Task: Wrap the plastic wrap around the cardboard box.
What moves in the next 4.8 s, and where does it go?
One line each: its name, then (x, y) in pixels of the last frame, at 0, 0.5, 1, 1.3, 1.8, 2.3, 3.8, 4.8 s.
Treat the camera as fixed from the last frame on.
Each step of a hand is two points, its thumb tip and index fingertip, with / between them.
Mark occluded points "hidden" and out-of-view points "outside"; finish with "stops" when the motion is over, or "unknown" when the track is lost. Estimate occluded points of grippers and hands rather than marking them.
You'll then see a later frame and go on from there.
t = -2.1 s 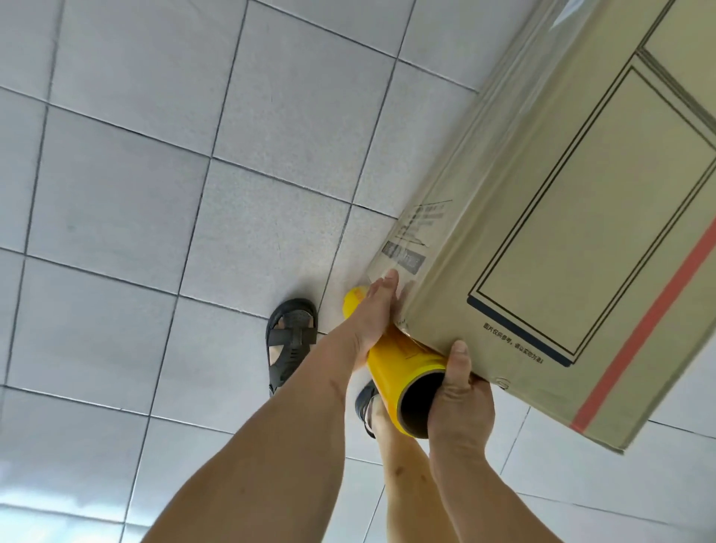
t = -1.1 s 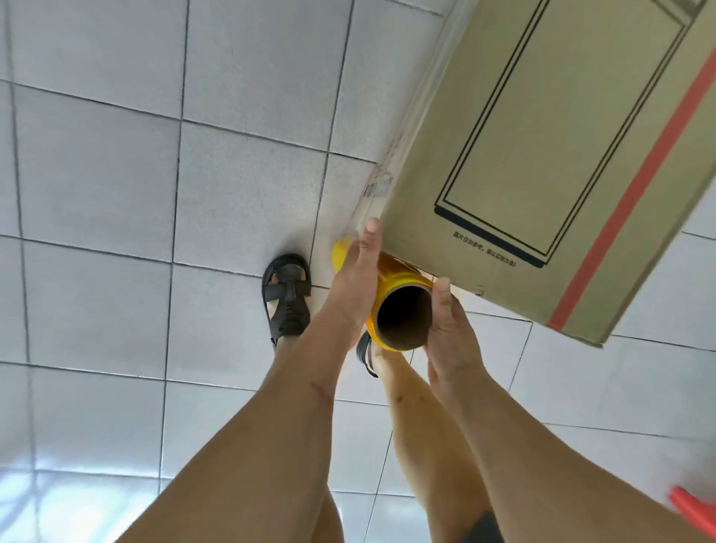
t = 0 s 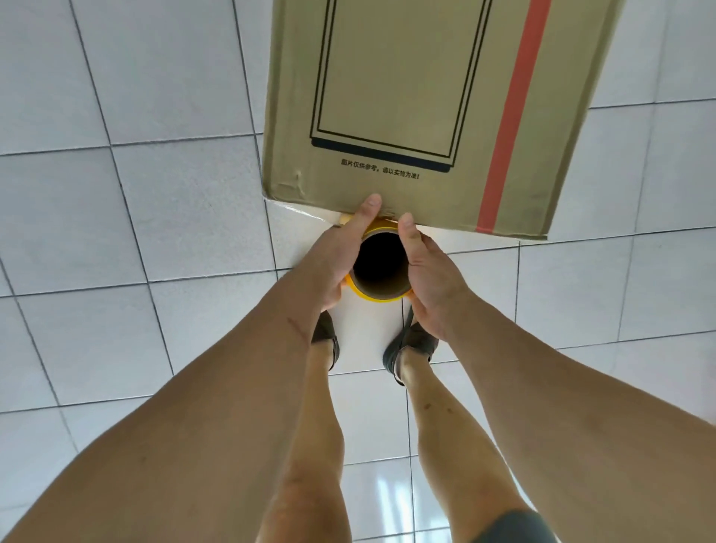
yellow roll of plastic wrap: (378, 261) (410, 267) (435, 273) (455, 271) (489, 280) (522, 285) (603, 226) (611, 196)
left hand: (380, 193)/(380, 229) (413, 180)/(406, 228) (416, 195)/(437, 244) (446, 197)/(446, 242) (484, 204)/(484, 248) (522, 214)/(508, 256) (552, 207)/(518, 223) (533, 213)/(506, 233)
right hand: (397, 212)/(394, 227) (437, 218)/(421, 239) (471, 237)/(455, 247) (482, 233)/(466, 239) (509, 237)/(491, 245) (544, 243)/(533, 244) (597, 213)/(581, 188) (587, 189)/(575, 155)

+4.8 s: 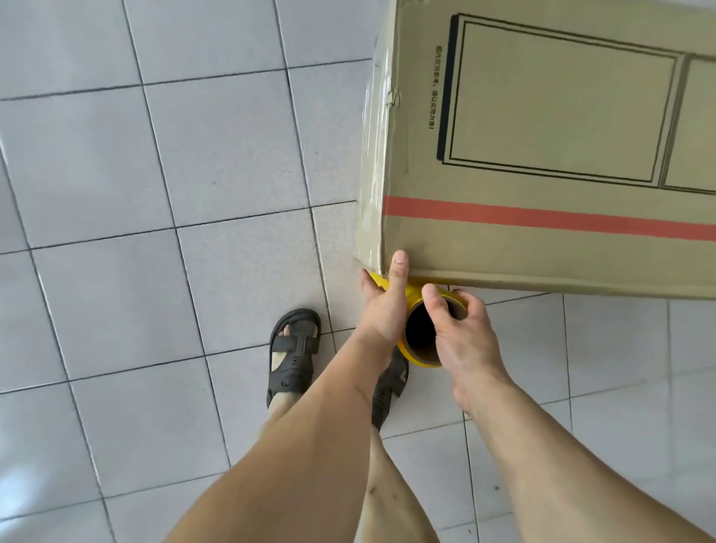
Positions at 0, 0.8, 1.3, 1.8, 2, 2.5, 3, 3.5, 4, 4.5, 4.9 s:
yellow roll of plastic wrap: (423, 319) (415, 317) (411, 317) (415, 318) (429, 326) (466, 325) (494, 327) (522, 330) (540, 329) (560, 333) (580, 330)
left hand: (399, 252)/(363, 264) (367, 240)/(376, 254) (360, 224)/(380, 242) (369, 256)/(414, 280) (440, 252)/(402, 272) (487, 262)/(447, 298) (503, 255)/(489, 312) (536, 263)/(513, 315) (576, 248)/(529, 310) (598, 260)/(530, 297) (616, 261)/(542, 300)
right hand: (433, 281)/(452, 284) (436, 276)/(453, 284) (438, 281)/(449, 282) (452, 280)/(445, 291) (466, 293)/(448, 299) (504, 290)/(485, 291) (534, 286)/(508, 294) (555, 287)/(535, 294) (572, 294)/(560, 299) (601, 297)/(576, 299) (622, 297)/(596, 302)

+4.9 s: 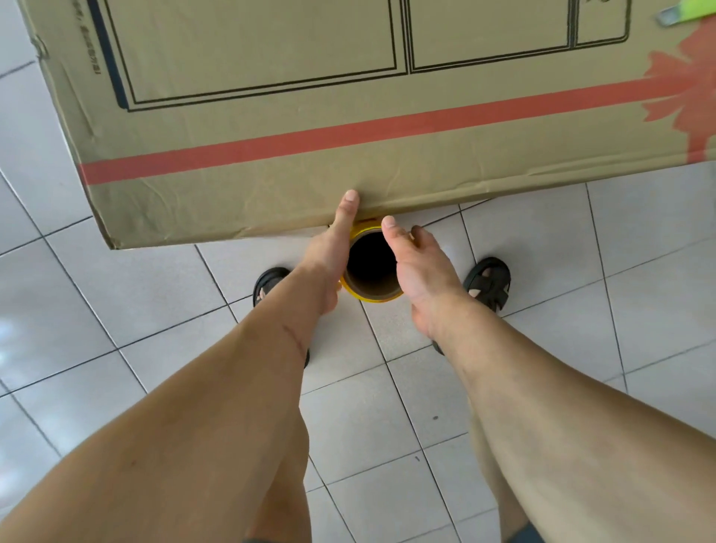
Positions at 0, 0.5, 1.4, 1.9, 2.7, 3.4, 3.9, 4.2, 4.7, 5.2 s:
yellow roll of plastic wrap: (373, 260) (407, 253) (452, 246) (479, 243) (517, 237) (545, 233) (568, 232) (587, 225) (614, 217) (643, 211)
left hand: (351, 177)/(363, 234) (395, 171)/(397, 222) (424, 181)/(433, 221) (476, 174)/(457, 219) (506, 151)/(502, 218) (531, 161)/(533, 215) (549, 159)/(556, 214) (588, 149)/(543, 202) (606, 151)/(585, 201) (625, 152)/(627, 198)
right hand: (384, 216)/(405, 225) (422, 211)/(428, 222) (476, 210)/(469, 219) (509, 194)/(481, 210) (552, 186)/(530, 203) (591, 182)/(558, 196) (621, 187)/(583, 202) (643, 180)/(588, 198) (669, 167)/(618, 188) (709, 161)/(654, 184)

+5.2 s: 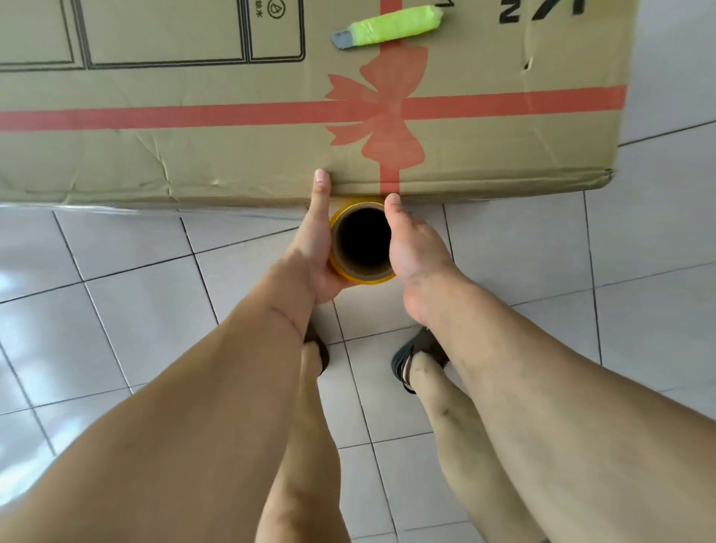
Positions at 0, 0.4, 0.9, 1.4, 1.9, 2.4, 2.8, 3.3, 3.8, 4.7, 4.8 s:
yellow roll of plastic wrap: (362, 240) (390, 241) (420, 240) (461, 240) (505, 238) (532, 236) (553, 241) (594, 235) (640, 215) (672, 152) (675, 142)
left hand: (323, 174)/(376, 225) (359, 174)/(400, 221) (380, 171)/(429, 223) (438, 158)/(464, 222) (491, 160)/(484, 221) (535, 159)/(498, 216) (553, 158)/(542, 224) (585, 149)/(537, 209) (619, 146)/(576, 198) (597, 150)/(576, 163) (596, 153)/(575, 158)
right hand: (392, 193)/(388, 213) (411, 192)/(414, 207) (440, 175)/(441, 203) (484, 178)/(487, 198) (538, 180)/(531, 196) (568, 184)/(538, 213) (580, 184)/(565, 202) (603, 177)/(576, 189) (669, 144)/(609, 164) (650, 128)/(607, 113) (668, 123)/(608, 116)

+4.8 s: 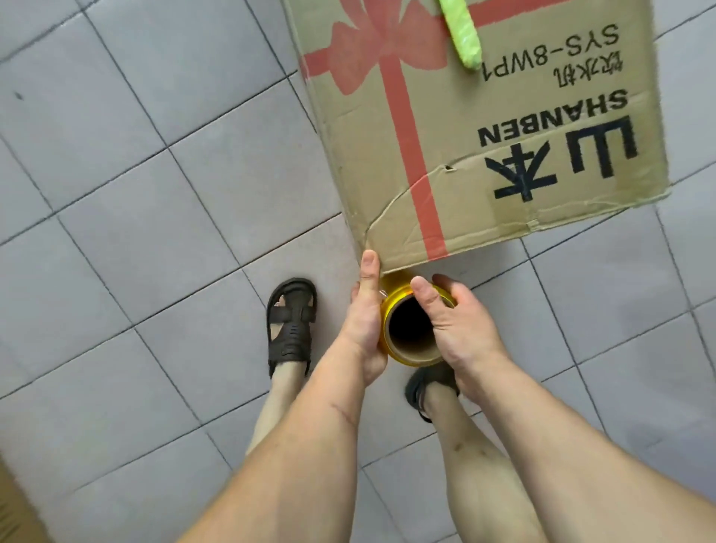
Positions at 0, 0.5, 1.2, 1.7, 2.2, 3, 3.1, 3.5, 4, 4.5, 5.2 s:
yellow roll of plastic wrap: (413, 321) (423, 309) (415, 314) (419, 309) (443, 313) (491, 291) (504, 284) (526, 286) (553, 291) (597, 268) (634, 250)
left hand: (385, 249)/(397, 280) (347, 228)/(366, 233) (354, 228)/(381, 236) (349, 243)/(369, 248) (409, 236)/(446, 267) (474, 205)/(487, 251) (476, 203)/(497, 253) (512, 203)/(515, 255) (546, 215)/(547, 269) (575, 194)/(580, 248) (590, 189)/(617, 231)
right hand: (412, 276)/(427, 272) (419, 259)/(428, 270) (411, 271)/(431, 263) (413, 273)/(437, 263) (415, 276)/(438, 271) (497, 240)/(489, 257) (506, 231)/(506, 243) (535, 242)/(522, 251) (572, 245)/(563, 249) (641, 207)/(586, 225) (665, 209)/(636, 204)

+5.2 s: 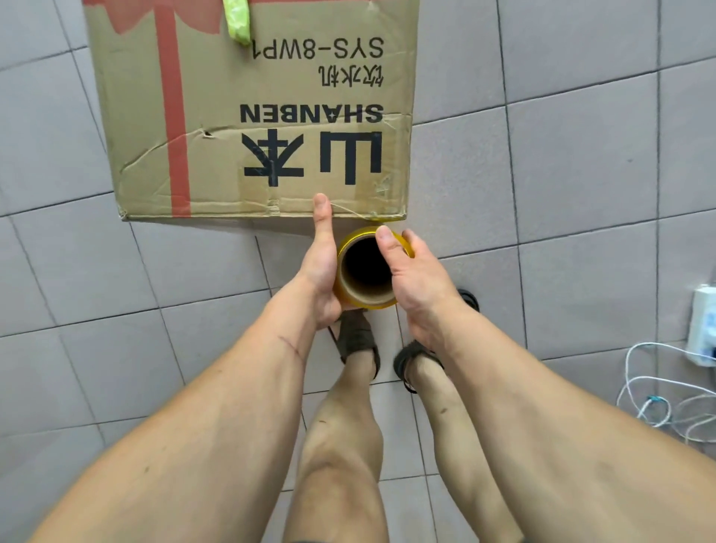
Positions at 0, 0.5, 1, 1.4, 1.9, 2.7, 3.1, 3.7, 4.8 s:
yellow roll of plastic wrap: (368, 266) (387, 292) (417, 291) (442, 269) (472, 240) (482, 183) (476, 157) (481, 140) (470, 153)
left hand: (319, 193)/(381, 249) (369, 201)/(404, 269) (371, 211)/(429, 264) (414, 186)/(438, 244) (398, 189)/(474, 220) (386, 197)/(429, 183) (387, 190)/(426, 169) (392, 203)/(386, 224) (371, 236)/(380, 195)
right hand: (382, 232)/(401, 228) (391, 256)/(411, 253) (418, 247)/(427, 242) (430, 229)/(444, 219) (457, 210)/(460, 196) (462, 138)/(460, 137) (440, 115)/(441, 115) (445, 112)/(439, 121) (435, 115)/(432, 133)

